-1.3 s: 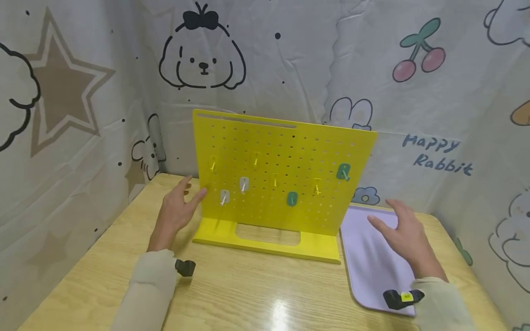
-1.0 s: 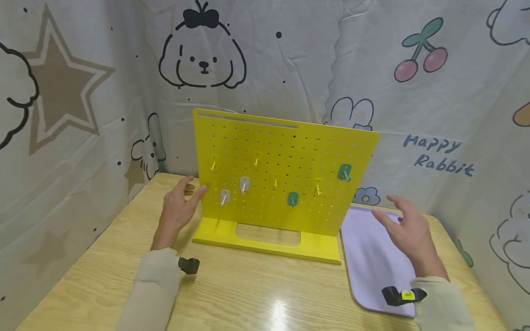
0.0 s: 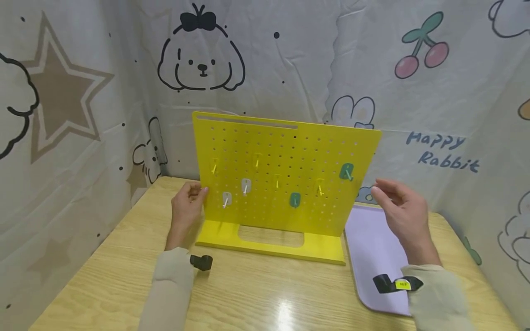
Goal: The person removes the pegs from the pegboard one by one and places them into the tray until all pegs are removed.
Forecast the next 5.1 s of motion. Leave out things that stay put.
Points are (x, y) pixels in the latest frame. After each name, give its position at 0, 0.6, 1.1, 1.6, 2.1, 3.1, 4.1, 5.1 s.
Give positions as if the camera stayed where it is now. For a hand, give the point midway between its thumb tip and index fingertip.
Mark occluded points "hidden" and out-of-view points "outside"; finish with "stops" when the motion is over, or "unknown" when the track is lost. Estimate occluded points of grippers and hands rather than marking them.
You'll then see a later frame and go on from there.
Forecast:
green peg hook: (347, 171) (347, 171) (347, 170) (347, 170) (351, 164) (383, 197) (369, 216) (363, 221)
right hand: (371, 182) (347, 178) (346, 178) (345, 178) (348, 174) (381, 203) (366, 221) (367, 215)

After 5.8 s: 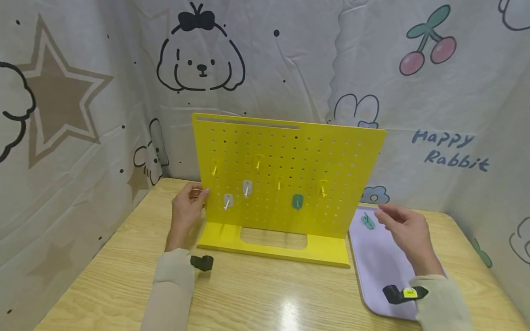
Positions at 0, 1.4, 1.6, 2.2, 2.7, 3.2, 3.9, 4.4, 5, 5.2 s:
yellow peg hook: (323, 188) (323, 188) (322, 189) (323, 187) (332, 188) (358, 196) (387, 211) (385, 219) (377, 221) (376, 222)
right hand: (374, 206) (322, 197) (320, 197) (321, 196) (332, 198) (357, 206) (383, 216) (381, 223) stops

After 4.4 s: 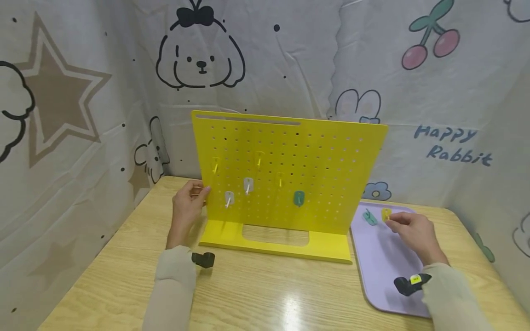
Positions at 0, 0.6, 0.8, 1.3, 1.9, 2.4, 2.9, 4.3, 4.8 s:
green peg hook: (299, 198) (299, 198) (299, 198) (299, 198) (299, 198) (299, 198) (299, 198) (318, 198) (355, 204)
right hand: (383, 219) (380, 218) (380, 218) (377, 210) (349, 208) (321, 207) (300, 205) (316, 206) (354, 211)

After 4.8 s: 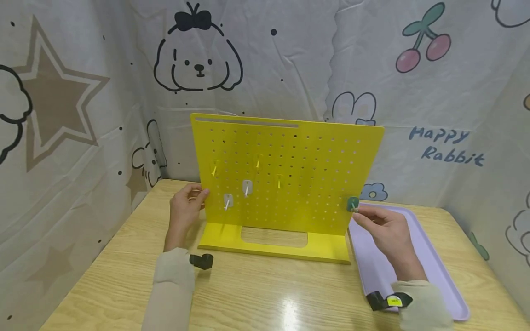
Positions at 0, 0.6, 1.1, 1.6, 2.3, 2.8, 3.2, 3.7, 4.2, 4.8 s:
green peg hook: (353, 204) (371, 214) (367, 222) (364, 226) stops
right hand: (352, 212) (369, 219) (365, 224) (364, 223) (363, 208) (340, 202) (313, 198) (285, 193) (276, 191) (277, 191)

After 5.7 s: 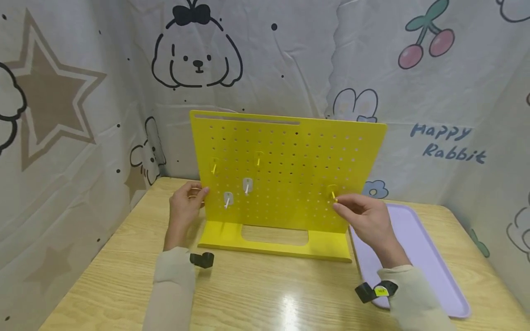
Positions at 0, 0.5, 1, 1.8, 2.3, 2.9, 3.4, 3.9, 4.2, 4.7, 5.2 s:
yellow peg hook: (333, 192) (371, 206) (382, 216) (375, 229) stops
right hand: (332, 204) (367, 213) (378, 220) (375, 223) (373, 208) (349, 191) (308, 183) (275, 176) (262, 170) (256, 168) (255, 167)

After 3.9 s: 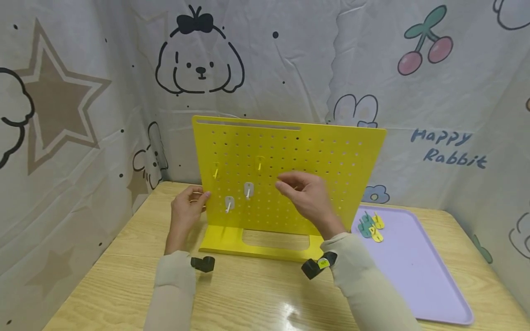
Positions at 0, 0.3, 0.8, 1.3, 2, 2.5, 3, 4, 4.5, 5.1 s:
yellow peg hook: (260, 165) (260, 165) (261, 163) (261, 162) (302, 174) (339, 187) (380, 207) (388, 233) stops
right hand: (276, 181) (263, 175) (257, 172) (256, 172) (299, 182) (337, 198) (377, 213) (387, 233) (384, 225) (371, 204)

